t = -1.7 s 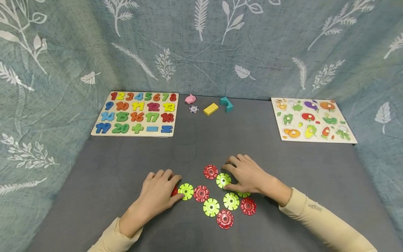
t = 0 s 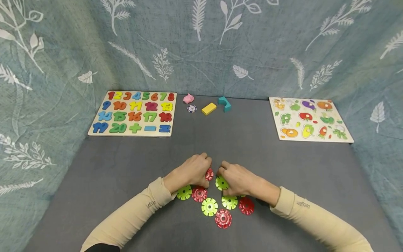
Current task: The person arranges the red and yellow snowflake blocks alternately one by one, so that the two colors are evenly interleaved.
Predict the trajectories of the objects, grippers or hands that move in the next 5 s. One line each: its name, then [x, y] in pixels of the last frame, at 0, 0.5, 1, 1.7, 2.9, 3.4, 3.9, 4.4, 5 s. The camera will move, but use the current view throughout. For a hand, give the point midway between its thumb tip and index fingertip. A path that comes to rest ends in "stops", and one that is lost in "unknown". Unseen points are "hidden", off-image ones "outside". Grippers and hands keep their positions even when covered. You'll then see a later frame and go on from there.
red snowflake block: [208, 174] [201, 167] [177, 153] [153, 151] stops
yellow snowflake block: [222, 183] [222, 182] [221, 183] [221, 183] [203, 162] [179, 152] [167, 150] [163, 149] [163, 149]
left hand: [200, 174] [193, 166] [171, 154] [148, 152] [145, 154] stops
right hand: [213, 183] [213, 183] [212, 183] [211, 184] [193, 162] [171, 152] [161, 150] stops

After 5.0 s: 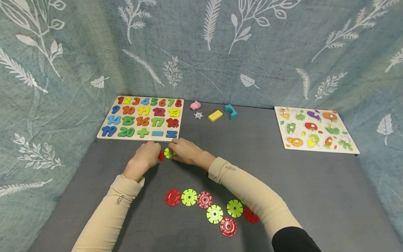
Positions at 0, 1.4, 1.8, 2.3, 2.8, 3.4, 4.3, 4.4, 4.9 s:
red snowflake block: [205, 200] [205, 200] [205, 200] [204, 199] [202, 203] [202, 203] [202, 170] [200, 167] [191, 159]
left hand: [152, 158] [167, 153] stops
right hand: [165, 155] [191, 161] [200, 176] [195, 196] [195, 200] [195, 200] [194, 169] [192, 166] [184, 159]

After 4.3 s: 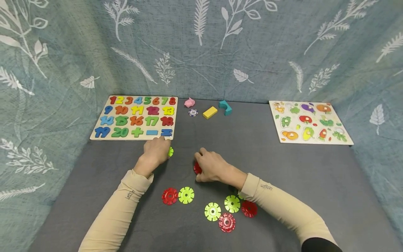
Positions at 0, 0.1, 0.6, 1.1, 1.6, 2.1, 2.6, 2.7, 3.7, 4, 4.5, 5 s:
red snowflake block: [198, 168] [196, 165] [187, 157] [181, 154] [178, 153] [177, 154] [179, 153] [179, 153] [182, 152] stops
left hand: [162, 150] [162, 150] [161, 151] [161, 152] [161, 152] [161, 153] [164, 152] [167, 151] [177, 152] stops
right hand: [190, 167] [188, 164] [179, 157] [176, 153] [171, 153] [171, 154] [173, 154] [175, 154] [193, 162] [202, 173] [220, 184] [231, 189]

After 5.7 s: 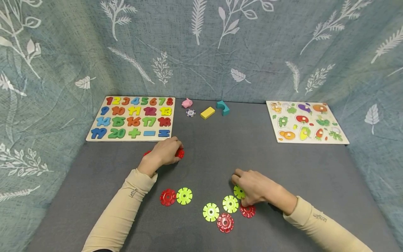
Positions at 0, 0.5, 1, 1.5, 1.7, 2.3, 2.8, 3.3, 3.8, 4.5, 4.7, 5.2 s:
yellow snowflake block: [240, 191] [240, 188] [234, 177] [220, 165] [214, 162] [201, 157] [193, 155] [190, 154] [191, 154] [191, 155] [192, 154] [195, 155]
left hand: [174, 153] [175, 153] [175, 153] [174, 153] [175, 153] [174, 153] [174, 153] [174, 153] [174, 153] [178, 153] [183, 152] [190, 154]
right hand: [231, 191] [232, 189] [224, 178] [210, 166] [204, 162] [192, 157] [184, 155] [181, 155] [181, 154] [185, 155] [189, 156] [200, 164]

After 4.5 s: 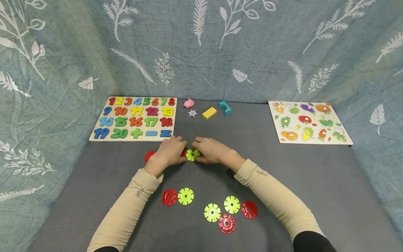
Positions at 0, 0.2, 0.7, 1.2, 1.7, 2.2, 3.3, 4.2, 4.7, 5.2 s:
red snowflake block: [227, 223] [227, 223] [227, 223] [227, 223] [227, 224] [227, 227] [227, 232] [222, 200] [217, 176] [212, 162]
left hand: [180, 153] [184, 153] [192, 154] stops
right hand: [186, 155] [190, 156] [202, 165] [208, 194] [218, 221] [221, 221] [220, 226] [216, 197] [212, 175] [207, 161]

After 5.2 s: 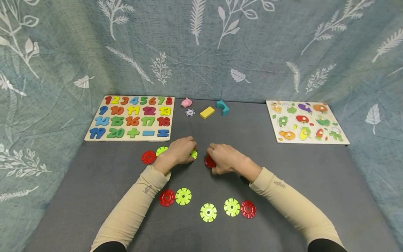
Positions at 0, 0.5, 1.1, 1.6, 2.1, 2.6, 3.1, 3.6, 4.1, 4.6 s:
red snowflake block: [210, 162] [205, 156] [203, 153] [203, 154] [203, 153] [203, 153] [206, 153] stops
left hand: [188, 154] [188, 154] [188, 154] [188, 154] [188, 154] [194, 153] [201, 153] stops
right hand: [204, 161] [199, 157] [196, 153] [196, 154] [195, 153] [201, 154] [212, 156] [214, 171] [219, 197] [220, 210]

